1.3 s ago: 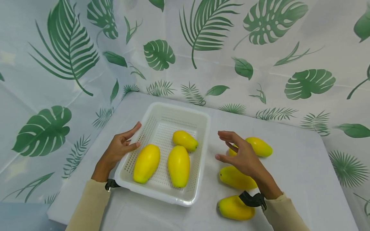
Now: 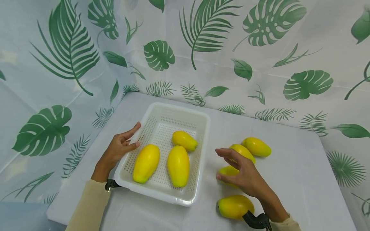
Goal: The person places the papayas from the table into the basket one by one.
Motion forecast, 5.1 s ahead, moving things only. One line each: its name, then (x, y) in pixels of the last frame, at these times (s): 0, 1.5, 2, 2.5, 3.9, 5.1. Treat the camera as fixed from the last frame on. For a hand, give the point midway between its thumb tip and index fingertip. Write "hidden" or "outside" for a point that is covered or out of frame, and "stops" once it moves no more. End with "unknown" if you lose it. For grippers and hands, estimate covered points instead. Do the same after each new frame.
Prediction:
right hand: (222, 163) (229, 185) (235, 192) (235, 200) (230, 204) (230, 197)

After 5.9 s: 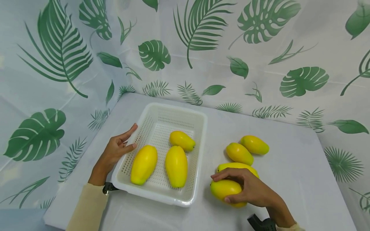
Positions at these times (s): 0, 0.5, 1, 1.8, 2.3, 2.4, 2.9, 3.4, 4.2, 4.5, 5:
small yellow papaya: (228, 192) (220, 185) (219, 184) (208, 176) (201, 171) (200, 169) (193, 166) (186, 162) (179, 152) (175, 149) (172, 148)
right hand: (225, 187) (217, 183) (216, 182) (205, 174) (198, 168) (196, 167) (191, 164) (184, 160) (176, 151) (172, 149) (170, 148)

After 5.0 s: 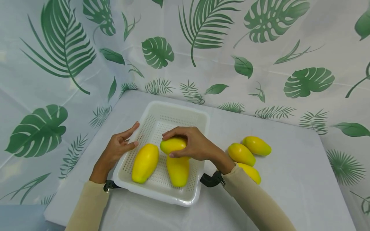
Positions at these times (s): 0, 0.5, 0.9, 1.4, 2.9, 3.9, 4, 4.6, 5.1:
small yellow papaya: (175, 147) (172, 145) (170, 143) (167, 141) (162, 135) stops
right hand: (172, 147) (170, 147) (168, 146) (168, 145) (203, 145) (232, 153) (234, 154) (241, 161) (243, 164)

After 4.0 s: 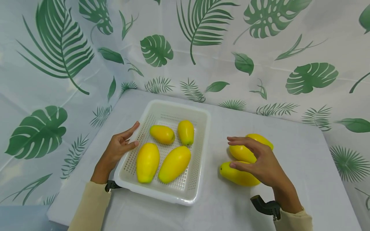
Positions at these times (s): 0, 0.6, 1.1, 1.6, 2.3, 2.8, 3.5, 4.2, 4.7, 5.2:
large yellow papaya: (239, 174) (239, 174) (239, 174) (239, 174) (236, 177) (232, 180) (234, 175) (234, 170) (233, 170) (228, 167)
right hand: (235, 153) (242, 159) (244, 162) (243, 167) (239, 171) (237, 172) (239, 168) (239, 163) (236, 161) (232, 159)

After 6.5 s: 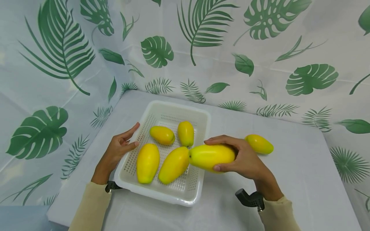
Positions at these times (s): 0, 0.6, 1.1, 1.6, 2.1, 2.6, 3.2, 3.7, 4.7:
large yellow papaya: (213, 158) (203, 156) (196, 155) (192, 155) (187, 154) (183, 154) (178, 155) (173, 157) (170, 154)
right hand: (216, 154) (206, 154) (200, 153) (196, 154) (191, 153) (186, 153) (181, 155) (177, 156) (173, 151)

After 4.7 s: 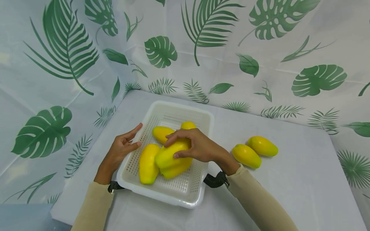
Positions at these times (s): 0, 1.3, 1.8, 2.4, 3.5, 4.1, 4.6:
large yellow papaya: (172, 155) (174, 146) stops
right hand: (176, 152) (206, 139) (217, 138) (228, 137) (253, 139) (251, 142) (252, 146)

